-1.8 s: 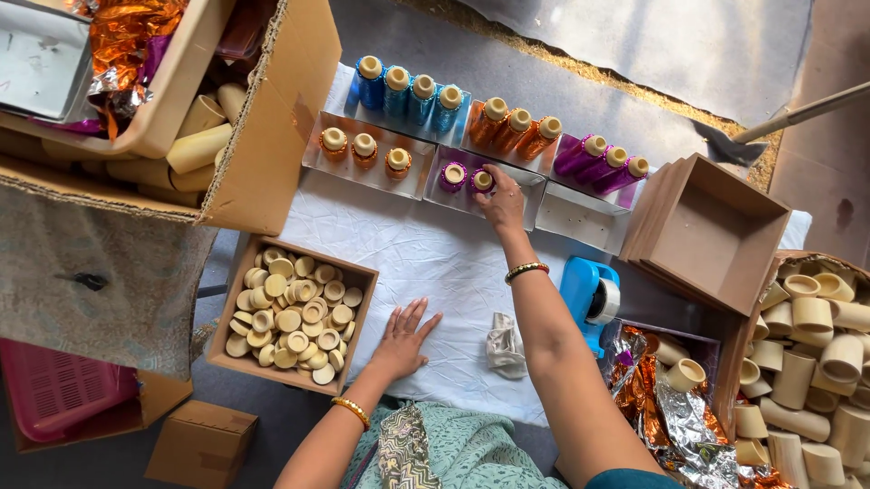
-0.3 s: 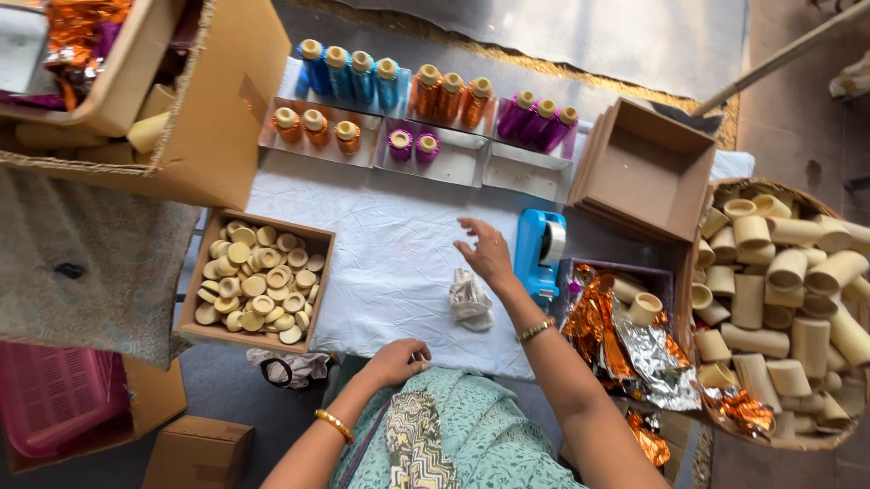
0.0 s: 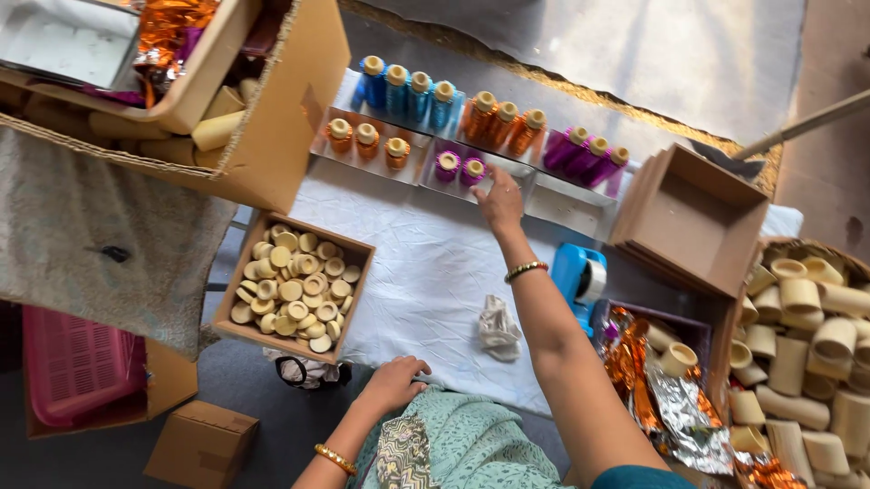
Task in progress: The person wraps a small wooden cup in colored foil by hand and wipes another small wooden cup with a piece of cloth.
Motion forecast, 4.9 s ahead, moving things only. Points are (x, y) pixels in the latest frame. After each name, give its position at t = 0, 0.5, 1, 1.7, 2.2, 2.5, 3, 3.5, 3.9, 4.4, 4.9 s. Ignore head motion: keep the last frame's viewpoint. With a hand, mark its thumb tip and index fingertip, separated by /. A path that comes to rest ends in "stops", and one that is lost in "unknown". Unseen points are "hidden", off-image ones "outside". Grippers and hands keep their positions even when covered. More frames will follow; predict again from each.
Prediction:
left hand: (424, 387)/(425, 374) (414, 369)/(418, 354) (422, 387)/(444, 370) (534, 327)/(534, 306) (516, 331)/(516, 334) (523, 344)/(528, 349) (551, 387)/(558, 379) (566, 373)/(570, 379) (547, 360)/(546, 370) (497, 337)/(496, 349) (513, 334)/(512, 337)
right hand: (472, 190)/(488, 165) (480, 179)/(481, 158) (482, 194)/(489, 149) (506, 318)/(501, 313) (518, 354)/(520, 335) (545, 362)/(545, 351) (605, 427)/(613, 438) outside (618, 446)/(613, 437) (782, 369)/(773, 361) (689, 339)/(683, 325)

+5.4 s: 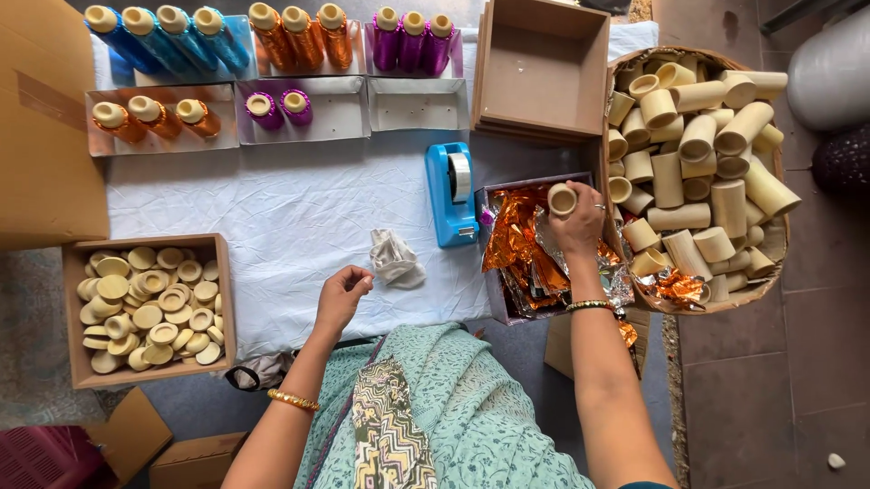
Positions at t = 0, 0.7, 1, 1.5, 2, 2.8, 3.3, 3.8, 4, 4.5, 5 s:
white wiping cloth: (396, 259) (384, 261) (374, 262) (371, 267) (382, 268) (361, 226) (363, 252) (365, 299) (351, 259) (368, 275) (366, 278)
small wooden cup: hidden hidden (565, 196) (559, 197) (514, 194) (373, 249) (385, 250) (371, 277) (396, 257) stops
tall wooden cylinder cup: (563, 202) (569, 206) (544, 227) stops
left hand: (369, 279)/(372, 279) (376, 273)/(383, 270) (352, 280)/(359, 268) (358, 282)/(346, 283) (376, 287)/(385, 276) (337, 236)/(348, 246) (345, 262)/(350, 248) (348, 264)/(364, 268) (322, 260)/(332, 261) (359, 271)/(351, 259) (371, 282)/(353, 261)
right hand: (552, 208)/(570, 186) (557, 216)/(584, 191) (560, 201)/(567, 195) (564, 199)/(575, 181) (496, 212)/(517, 178) (365, 268)/(371, 267) (368, 278)/(364, 268) (347, 318)/(350, 298) (363, 284)/(381, 236) (369, 245)/(375, 248) (379, 231)/(367, 249)

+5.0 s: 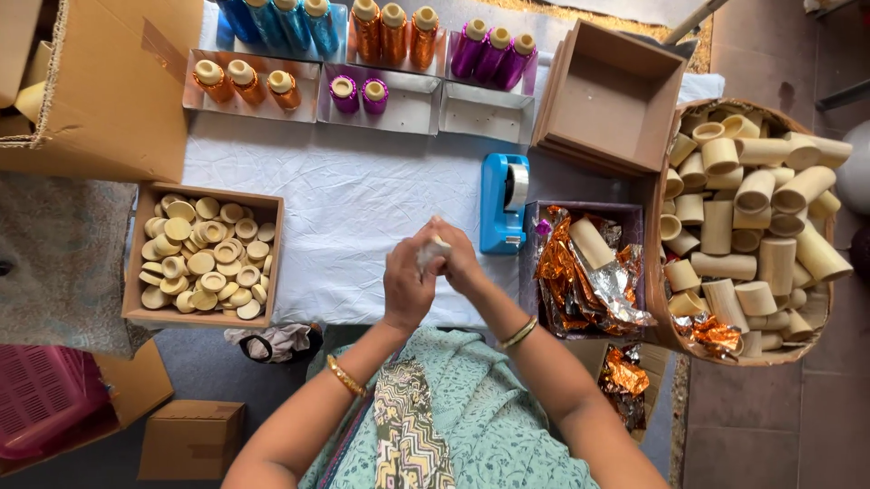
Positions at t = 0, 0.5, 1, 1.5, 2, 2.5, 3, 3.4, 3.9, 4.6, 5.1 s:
white wiping cloth: (430, 254) (434, 257) (412, 244) (410, 245) (415, 244) (434, 258) (437, 262) (443, 257) (428, 251) (445, 263) (430, 251)
left hand: (440, 255)/(430, 231) (442, 260)/(439, 239) (428, 244)/(415, 221) (423, 242)/(416, 231) (425, 241)/(421, 235) (442, 263)/(446, 258) (434, 260)/(439, 252) (441, 256)/(449, 250) (438, 253)/(434, 242) (449, 266)/(448, 256) (444, 256)/(437, 243)
right hand: (443, 216)/(428, 232) (436, 223)/(425, 243) (436, 225)/(429, 239) (427, 234)/(428, 238) (427, 225)/(425, 232) (437, 219)/(425, 236) (435, 225)/(427, 243) (442, 219)/(432, 238) (444, 231)/(435, 245) (446, 220)/(435, 239) (445, 220)/(434, 239)

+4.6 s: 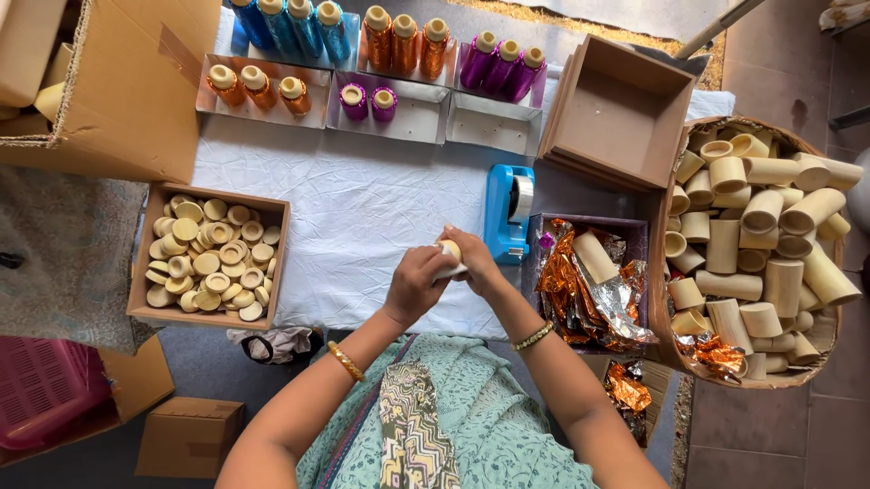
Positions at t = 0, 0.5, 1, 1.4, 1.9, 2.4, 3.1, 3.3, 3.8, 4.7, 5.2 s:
white wiping cloth: (449, 268) (434, 255) (419, 246) (439, 259) (423, 251) (419, 226) (398, 216) (450, 242) (437, 241) (422, 285) (438, 246)
small wooden cup: (450, 251) (446, 246) (447, 245) (449, 257) (450, 239) (446, 238) (443, 227) (448, 221) (442, 230) (431, 247) (430, 246)
left hand: (452, 271)/(452, 261) (447, 260)/(441, 247) (432, 243)/(423, 235) (439, 282)/(447, 279) (441, 247)/(431, 230) (420, 236)/(421, 211) (409, 212)/(412, 192) (440, 258)/(453, 211) (430, 255)/(431, 208) (440, 271)/(455, 227) (426, 266)/(437, 216)
right hand: (451, 224)/(439, 243) (449, 224)/(438, 243) (441, 233)/(437, 239) (446, 233)/(438, 248) (460, 217)/(447, 224) (460, 222)/(452, 229) (463, 223)/(458, 228) (454, 225)/(449, 230) (436, 242)/(432, 236) (441, 259)/(436, 251) (436, 253)/(429, 244)

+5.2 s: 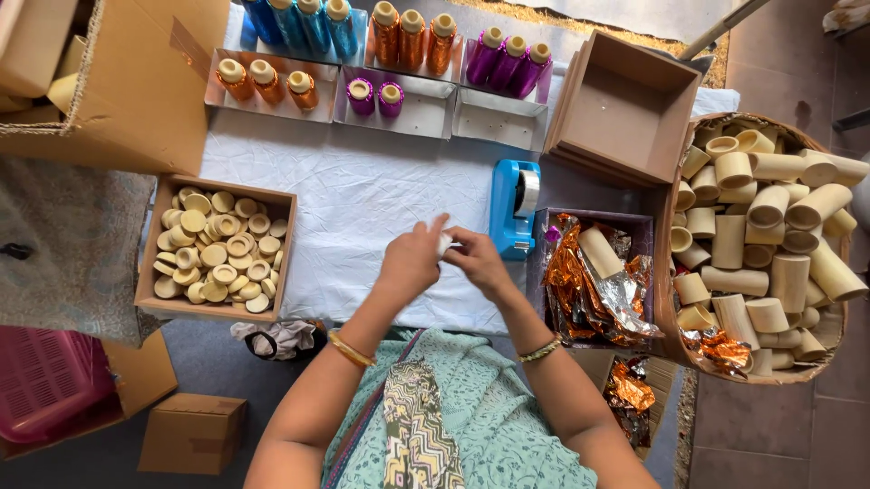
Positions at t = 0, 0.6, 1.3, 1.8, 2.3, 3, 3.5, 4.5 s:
white wiping cloth: (444, 244) (426, 283) (430, 247) (423, 281) (428, 285) (420, 257) (428, 253) (416, 247)
left hand: (433, 264)/(444, 215) (444, 264)/(456, 224) (434, 269)/(437, 218) (437, 275)/(447, 224) (434, 266)/(438, 228) (419, 237)/(410, 219) (424, 240)/(423, 223) (433, 247)/(422, 222)
right hand: (443, 251)/(436, 242) (445, 255)/(440, 249) (440, 248)/(433, 244) (438, 254)/(436, 248) (426, 258)/(439, 247) (423, 266)/(433, 230) (441, 234)/(432, 239) (446, 231)/(439, 238)

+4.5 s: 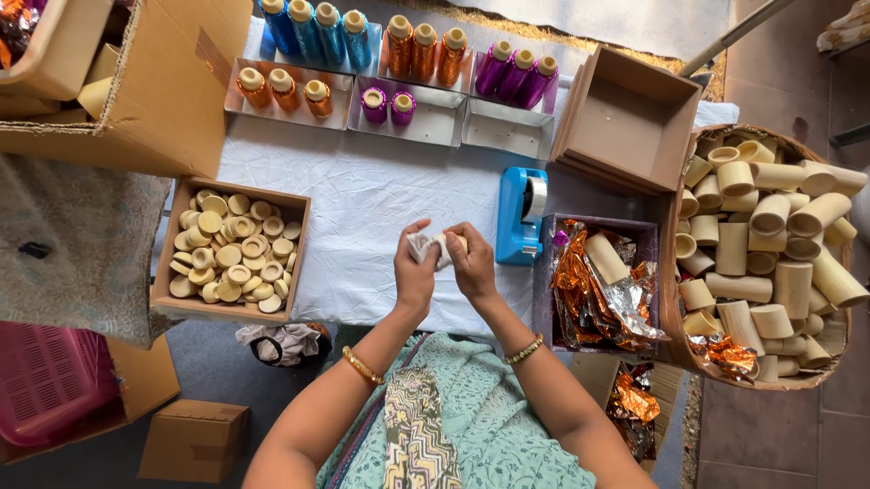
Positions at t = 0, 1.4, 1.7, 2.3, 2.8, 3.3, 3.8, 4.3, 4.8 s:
white wiping cloth: (423, 247) (445, 280) (440, 268) (397, 256) (384, 253) (404, 257) (415, 257) (415, 247) (406, 248)
small wooden cup: (447, 249) (456, 256) (451, 251) (446, 252) (447, 205) stops
left hand: (440, 247)/(429, 223) (440, 280)/(464, 262) (437, 271)/(450, 246) (403, 248)/(395, 236) (358, 235)/(376, 222) (379, 229)/(399, 213) (400, 259)/(394, 227) (391, 265)/(405, 239) (377, 261)/(402, 226)
right hand: (452, 232)/(445, 240) (461, 229)/(449, 244) (460, 229)/(450, 245) (432, 273)/(431, 235) (443, 219)/(447, 191) (424, 241)/(427, 217) (431, 254)/(433, 226) (445, 234)/(437, 222) (441, 236)/(431, 221)

